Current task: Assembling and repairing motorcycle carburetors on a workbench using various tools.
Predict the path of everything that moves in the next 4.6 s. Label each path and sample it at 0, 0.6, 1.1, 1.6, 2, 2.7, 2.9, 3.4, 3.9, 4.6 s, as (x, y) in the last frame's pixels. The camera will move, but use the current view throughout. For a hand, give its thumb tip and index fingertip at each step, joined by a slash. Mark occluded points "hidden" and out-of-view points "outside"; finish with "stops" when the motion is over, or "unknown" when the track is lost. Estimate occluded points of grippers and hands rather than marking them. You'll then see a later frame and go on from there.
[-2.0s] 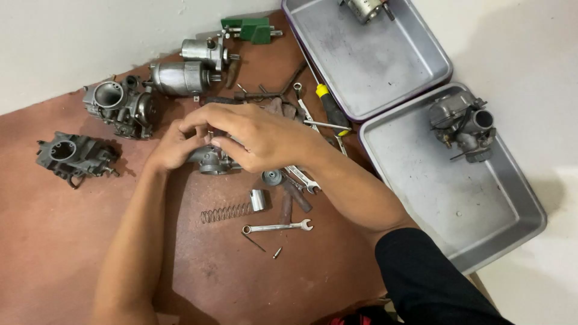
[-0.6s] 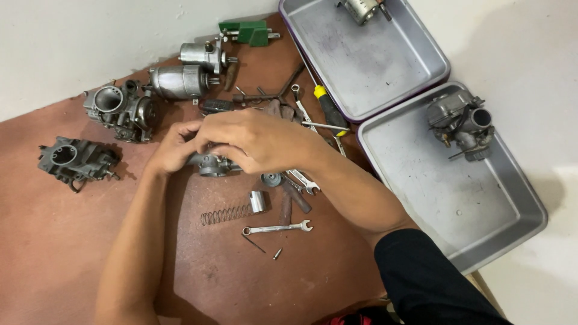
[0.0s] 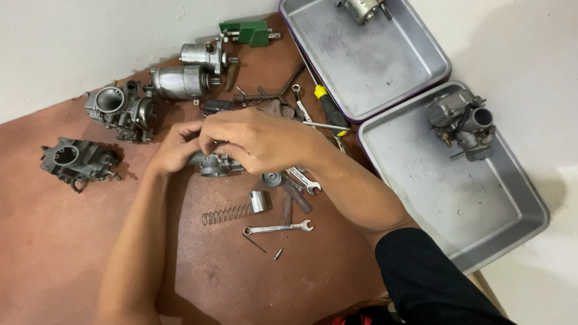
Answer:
small screwdriver with clear red-capped handle: (215, 147) hidden hidden hidden hidden hidden hidden (201, 150) hidden hidden
left hand: (212, 144)/(217, 139) (213, 144)/(213, 145) (208, 147)/(207, 147) (210, 144)/(216, 143) (213, 146)/(218, 140) (214, 144)/(215, 143) (212, 145)/(216, 145) (212, 144)/(216, 142) stops
right hand: (219, 148)/(198, 140) (200, 145)/(188, 140) (204, 146)/(192, 142) (202, 146)/(186, 135) (205, 148)/(179, 140) (196, 156)/(186, 143) (197, 150)/(183, 133) (195, 160)/(184, 142) (202, 155)/(185, 147) (208, 156)/(185, 153)

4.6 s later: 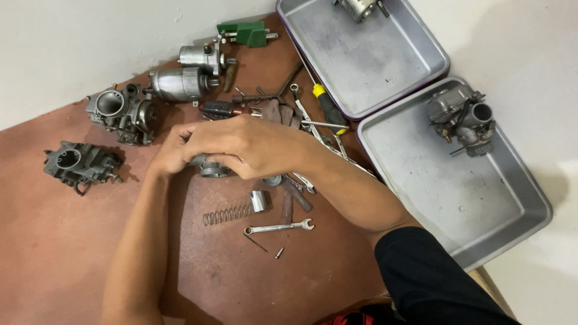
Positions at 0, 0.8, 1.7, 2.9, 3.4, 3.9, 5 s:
right hand: (205, 157)/(182, 154) (198, 159)/(192, 141) (198, 153)/(186, 142) (221, 142)/(181, 147) (202, 152)/(187, 147) (194, 157)/(185, 154) (196, 152)/(200, 133)

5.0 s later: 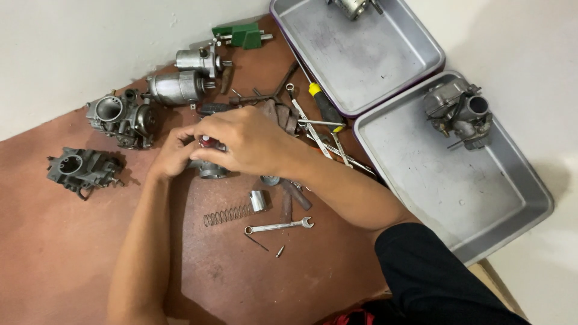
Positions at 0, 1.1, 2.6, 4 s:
silver carburetor body: (211, 168) (222, 154) stops
small metal screw: (280, 251) (280, 251) (240, 165) hidden
left hand: (207, 146)/(212, 145) (209, 142)/(220, 129) stops
right hand: (193, 156)/(197, 137) (259, 134)/(251, 119) (249, 157)/(239, 147) (267, 143)/(270, 138)

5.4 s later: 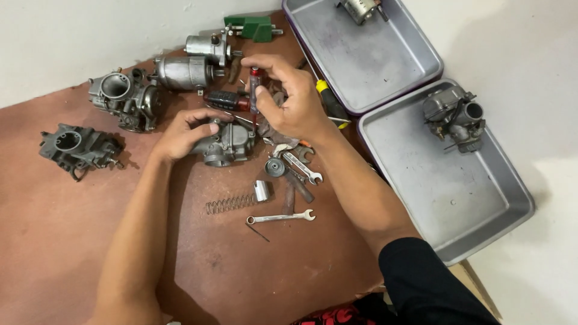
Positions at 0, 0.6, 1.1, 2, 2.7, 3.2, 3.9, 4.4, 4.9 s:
right hand: (261, 91)/(247, 61) (252, 96)/(245, 66) (254, 98)/(245, 68) (248, 97)/(239, 70) (252, 101)/(235, 85) (244, 110)/(235, 92) (245, 105)/(232, 86) (241, 110)/(227, 86) (242, 114)/(233, 94)

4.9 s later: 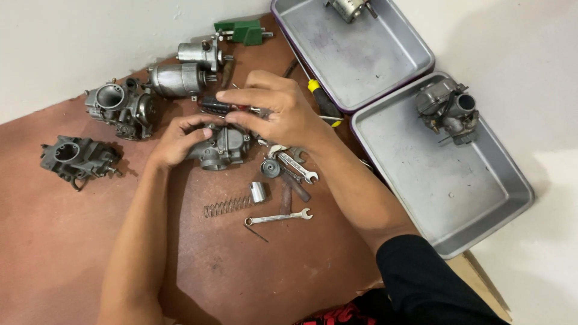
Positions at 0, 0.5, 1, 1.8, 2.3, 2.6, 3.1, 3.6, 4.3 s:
small screwdriver with clear red-capped handle: (238, 109) (236, 109) (236, 109) (238, 191) (226, 177) (248, 96) (246, 99) (242, 111) (244, 109)
left hand: (211, 135)/(220, 126) (210, 135)/(221, 126) (211, 135)/(221, 124) (212, 135)/(222, 125) (202, 122)/(221, 124) (199, 118)/(222, 121) (207, 125)/(221, 121) (204, 129)/(221, 125) (204, 130)/(220, 126)
right hand: (231, 117)/(221, 97) (229, 114)/(216, 98) (229, 117)/(215, 96) (244, 176)/(244, 170) (237, 181)/(227, 174) (243, 109)/(237, 60) (246, 111)/(235, 78) (249, 110)/(226, 88) (252, 108)/(228, 89)

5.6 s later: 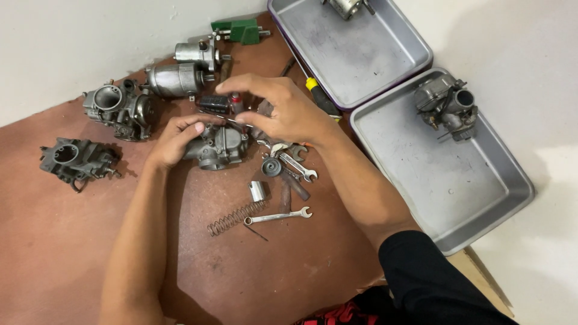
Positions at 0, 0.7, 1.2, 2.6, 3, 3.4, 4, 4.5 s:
small screwdriver with clear red-capped handle: (238, 108) (238, 108) (237, 108) (236, 109) (237, 111) (234, 116) (232, 110) (249, 111)
left hand: (203, 130)/(220, 124) (203, 130)/(219, 126) (202, 132)/(218, 127) (202, 131)/(218, 126) (204, 131)/(219, 125) (205, 132)/(217, 126) (209, 136)/(219, 127) (216, 142)/(220, 126)
right hand: (241, 114)/(219, 88) (232, 117)/(217, 98) (232, 118)/(221, 98) (232, 117)/(217, 97) (230, 120)/(219, 106) (230, 128)/(213, 119) (229, 130)/(219, 110) (235, 129)/(236, 112)

